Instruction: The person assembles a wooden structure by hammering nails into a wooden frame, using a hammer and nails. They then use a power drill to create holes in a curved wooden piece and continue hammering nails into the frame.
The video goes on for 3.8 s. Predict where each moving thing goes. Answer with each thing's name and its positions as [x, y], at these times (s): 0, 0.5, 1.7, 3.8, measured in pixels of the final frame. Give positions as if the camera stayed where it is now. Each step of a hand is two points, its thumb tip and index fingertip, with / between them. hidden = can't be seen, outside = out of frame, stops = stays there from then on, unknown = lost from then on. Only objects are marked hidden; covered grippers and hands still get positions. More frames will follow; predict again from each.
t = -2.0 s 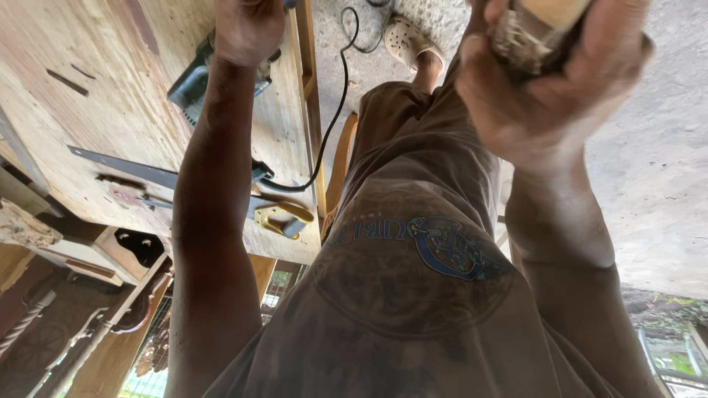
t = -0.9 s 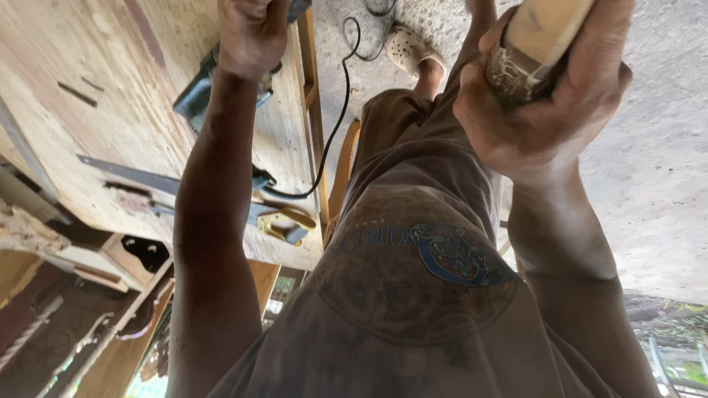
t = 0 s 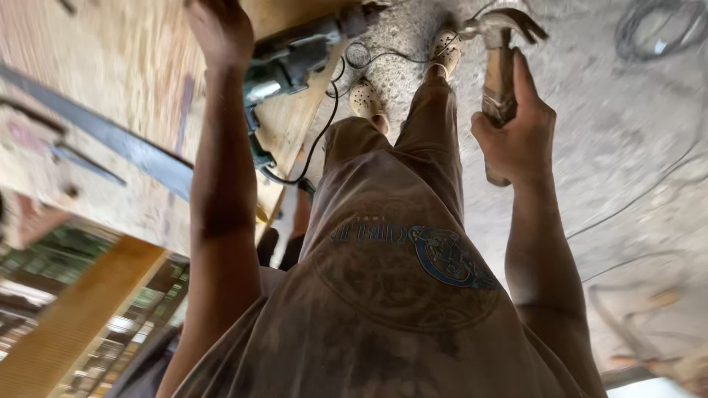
claw hammer with wrapped wooden handle: [500, 86] [278, 33] outside hidden
green corded power drill: [282, 66] [264, 131] [352, 59] outside
left hand: outside/[227, 9] [330, 104]/[313, 75] [288, 53]/[310, 11] outside
right hand: [482, 115]/[516, 57] [324, 22]/outside [423, 131]/[397, 86] outside

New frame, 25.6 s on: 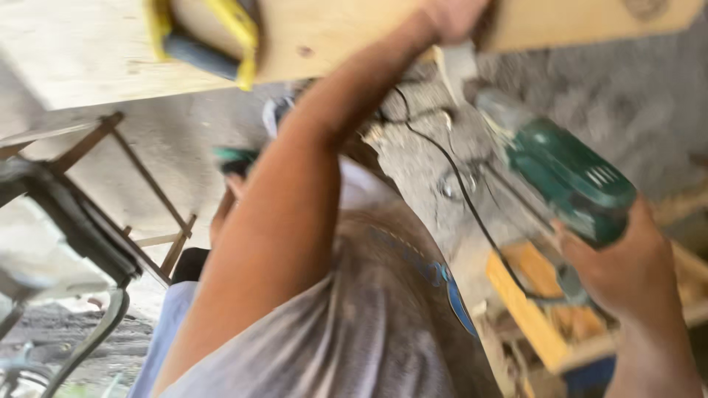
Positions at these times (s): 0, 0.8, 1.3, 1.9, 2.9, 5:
claw hammer with wrapped wooden handle: hidden [653, 65] [653, 65] [653, 65] [653, 65] outside
green corded power drill: [559, 171] [655, 278] [619, 212] [463, 187] [423, 1] outside
pale curved wooden piece: hidden [491, 113] [470, 72] [470, 72] [485, 119] outside
right hand: [559, 231]/[590, 201] [616, 271]/[645, 241] [580, 241]/[631, 202] [470, 235]/[480, 181] [477, 153]/[511, 129] [555, 118]/[600, 98]

